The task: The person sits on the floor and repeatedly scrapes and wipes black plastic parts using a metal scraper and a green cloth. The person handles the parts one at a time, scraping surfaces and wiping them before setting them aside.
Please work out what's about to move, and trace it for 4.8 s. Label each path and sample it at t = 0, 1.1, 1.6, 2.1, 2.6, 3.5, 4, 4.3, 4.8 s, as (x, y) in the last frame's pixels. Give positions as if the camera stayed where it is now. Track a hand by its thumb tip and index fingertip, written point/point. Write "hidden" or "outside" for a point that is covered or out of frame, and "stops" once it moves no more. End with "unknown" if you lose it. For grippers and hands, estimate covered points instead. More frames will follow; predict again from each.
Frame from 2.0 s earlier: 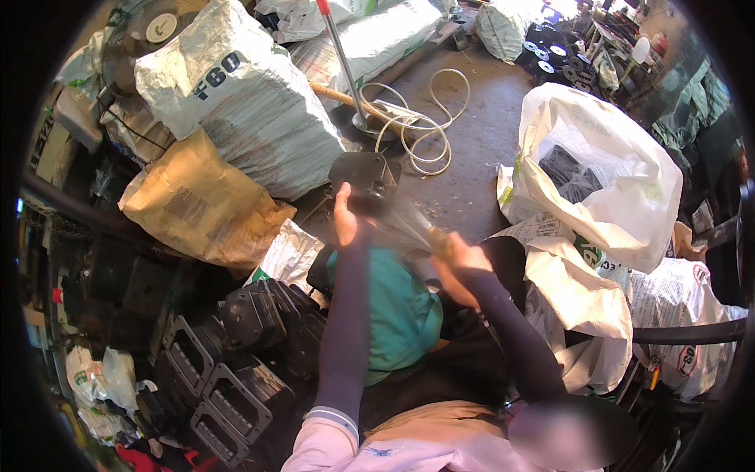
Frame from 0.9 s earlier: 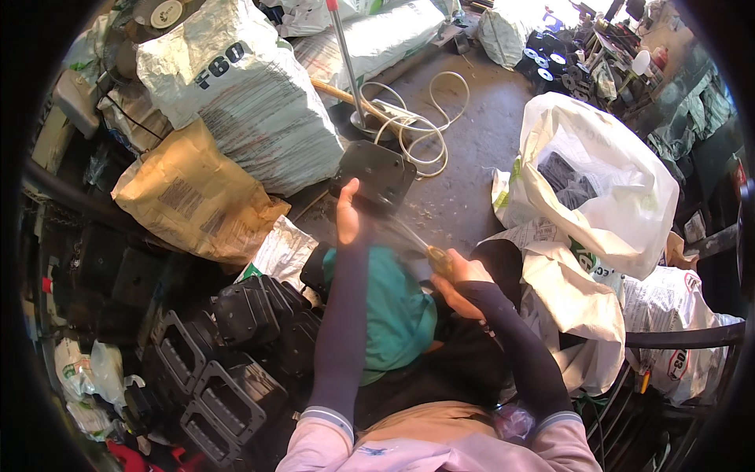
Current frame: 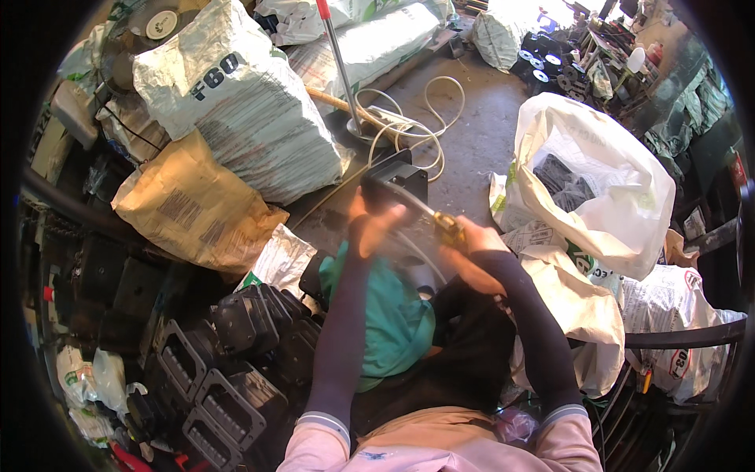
black plastic recessed housing: (395, 184) (378, 183) (373, 181) (389, 184) (387, 181) (375, 205) (377, 204) (387, 208) (375, 204)
yellow-handled metal tool with hose: (446, 227) (430, 259) (443, 230) (471, 205) (443, 233) (456, 270) (433, 245) (413, 225) (433, 261)
left hand: (399, 206)/(383, 183) (363, 188)/(366, 182) (378, 193)/(359, 184) (390, 206)/(379, 176) (375, 198)/(369, 175) (371, 189)/(378, 183) (360, 188)/(366, 189) (374, 190)/(375, 189) (358, 190)/(370, 185)
right hand: (440, 254)/(444, 233) (428, 276)/(435, 255) (434, 259)/(442, 238) (465, 227)/(467, 210) (445, 256)/(454, 239) (448, 287)/(451, 272) (425, 263)/(438, 250) (410, 245)/(423, 233) (426, 283)/(438, 270)

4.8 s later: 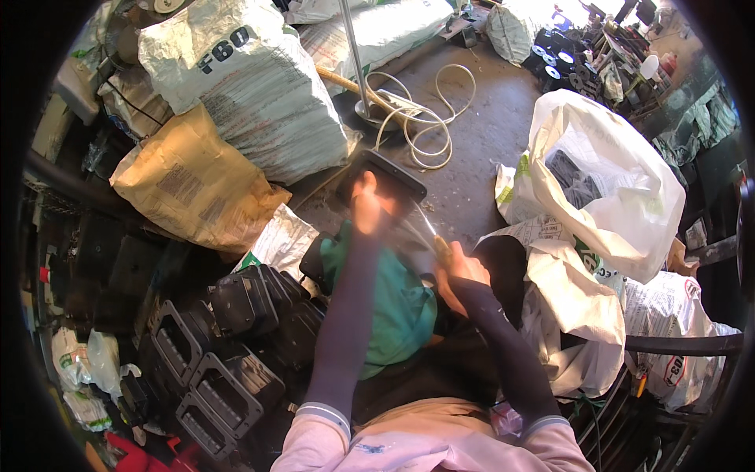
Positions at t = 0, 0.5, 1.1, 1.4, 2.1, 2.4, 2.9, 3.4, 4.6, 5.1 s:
black plastic recessed housing: (383, 186) (390, 182) (406, 189) (415, 194) (435, 220) (429, 218) (401, 194) (402, 209) (391, 191) (396, 196)
yellow-handled metal tool with hose: (441, 248) (461, 270) (475, 248) (468, 238) (480, 213) (480, 219) (465, 232) (452, 233) stops
left hand: (367, 171)/(380, 167) (415, 196)/(402, 178) (416, 214)/(422, 201) (419, 227)/(429, 208) (419, 254)/(440, 239) (383, 231)/(390, 216) (363, 177)/(384, 181) (364, 181)/(391, 192) (363, 177)/(357, 178) (355, 181)/(370, 180)
right hand: (433, 270)/(445, 258) (454, 286)/(461, 270) (467, 263)/(478, 251) (460, 254)/(470, 243) (470, 226)/(467, 210) (464, 236)/(464, 216) (455, 247)/(450, 238) (444, 245)/(452, 257) (444, 249)/(460, 244) (445, 248)/(457, 238)

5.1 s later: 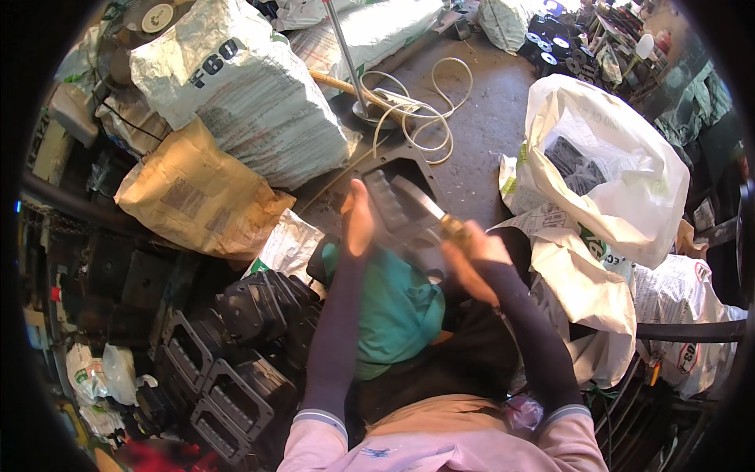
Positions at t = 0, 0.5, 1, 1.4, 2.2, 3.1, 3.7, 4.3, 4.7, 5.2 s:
black plastic recessed housing: (396, 195) (382, 183) (381, 187) (379, 190) (348, 265) (361, 293) (356, 299) (369, 294) (375, 314) (385, 317)
yellow-handled metal tool with hose: (453, 229) (473, 263) (434, 285) (441, 282) hidden hidden hidden hidden hidden hidden
green cloth: (398, 310) (398, 310) (398, 310) (384, 309) (404, 306) (331, 316) (358, 304) (362, 285) (383, 261) (414, 296)
left hand: (353, 183)/(369, 181) (351, 179)/(343, 178) (351, 181)/(345, 176) (342, 189)/(345, 184) (304, 249)/(312, 238) (345, 269)/(334, 253) (328, 276)/(336, 260) (324, 262)/(349, 253) (383, 302)/(362, 255) (380, 293)/(376, 252)
right hand: (445, 244)/(458, 233) (464, 272)/(477, 264) (416, 295)/(425, 290) (419, 299)/(430, 298) (466, 313)/(468, 288) (392, 263)/(402, 219) (387, 276)/(378, 236) (395, 331)/(395, 288) (393, 286)/(379, 265) (388, 287)/(383, 261)

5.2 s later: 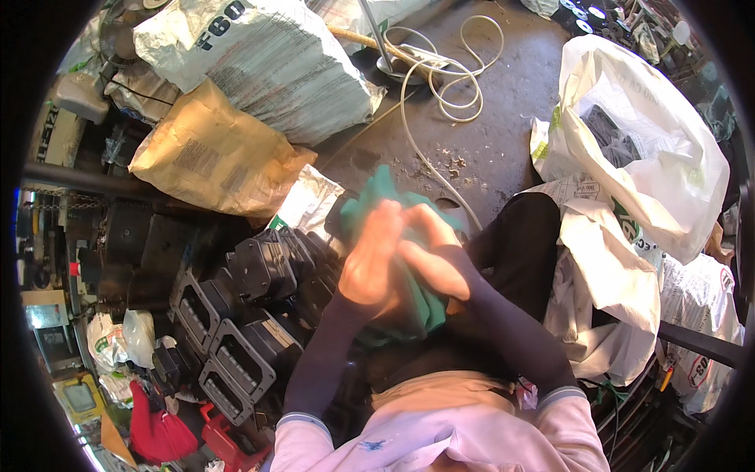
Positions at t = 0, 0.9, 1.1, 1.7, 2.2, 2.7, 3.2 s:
black plastic recessed housing: (395, 281) (402, 274) (400, 270) (394, 266) (391, 241) (380, 278) (388, 270)
green cloth: (403, 265) (414, 260) (416, 251) (397, 243) (416, 276) (394, 232) (406, 239)
left hand: (393, 254)/(388, 209) (401, 251)/(404, 230) (385, 244)/(391, 225) (378, 228)/(379, 210) (371, 213)/(365, 202) (375, 247)/(370, 226) (372, 258)/(362, 241)
right hand: (401, 248)/(398, 219) (428, 219)/(421, 212) (444, 195)/(432, 193) (409, 245)/(420, 224) (428, 266)/(431, 234) (402, 294)/(405, 257) (410, 211)/(413, 199)

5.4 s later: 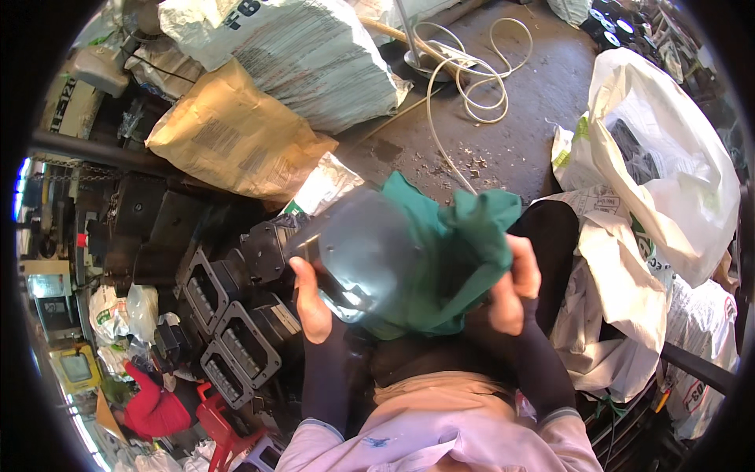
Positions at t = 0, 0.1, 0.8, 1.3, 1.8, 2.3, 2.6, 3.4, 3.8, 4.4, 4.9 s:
black plastic recessed housing: (356, 254) (361, 260) (373, 209) (338, 182) (347, 179) (369, 178) (404, 139) (410, 124) (422, 125) (434, 132) (443, 139)
yellow-handled metal tool with hose: hidden hidden (493, 241) (493, 239) (599, 237) (577, 182) (505, 197) (503, 184) (506, 216) (488, 208) (506, 179)
green cloth: (446, 257) (429, 226) (423, 283) (421, 257) (465, 253) (444, 255) stops
left hand: (296, 267)/(331, 238) (319, 251)/(355, 228) (299, 206)/(333, 186) (270, 210)/(311, 171) (293, 153)/(334, 139) (334, 192)/(361, 148) (359, 124)/(383, 115) (402, 124)/(408, 111) (444, 153)/(434, 118) (447, 155)/(453, 134) (452, 164)/(462, 146)
right hand: (480, 268)/(478, 237) (393, 293)/(398, 240) (481, 247)/(489, 240) (490, 249)/(509, 224) (564, 246)/(578, 228) (571, 248)/(579, 226) (511, 251)/(514, 204) (503, 204)/(517, 189) (505, 235)/(518, 217) (485, 228)/(498, 215) (497, 200)/(506, 185)

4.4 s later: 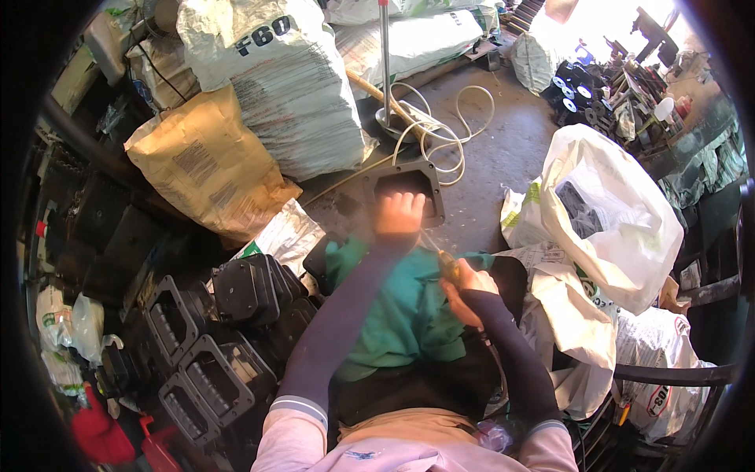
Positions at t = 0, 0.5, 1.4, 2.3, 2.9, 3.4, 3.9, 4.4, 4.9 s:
black plastic recessed housing: (403, 196) (410, 203) (398, 199) (411, 212) (390, 199) (278, 466) outside outside (224, 471)
yellow-handled metal tool with hose: (448, 267) (466, 242) (457, 278) (453, 248) (487, 259) (478, 226) (482, 222) (484, 225) (488, 229)
left hand: (412, 218)/(420, 199) (415, 226)/(426, 210) (417, 201)/(401, 181) (429, 231)/(423, 210) (430, 214)/(396, 181) outside/(289, 455) outside outside/(213, 471) (217, 460)/(209, 456)
right hand: (445, 284)/(457, 273) (457, 259)/(465, 246) (452, 300)/(462, 288) (448, 271)/(456, 257) (476, 270)/(478, 268) (471, 223)/(470, 236) (476, 222)/(476, 230) (478, 226)/(476, 230) (482, 234)/(479, 237)

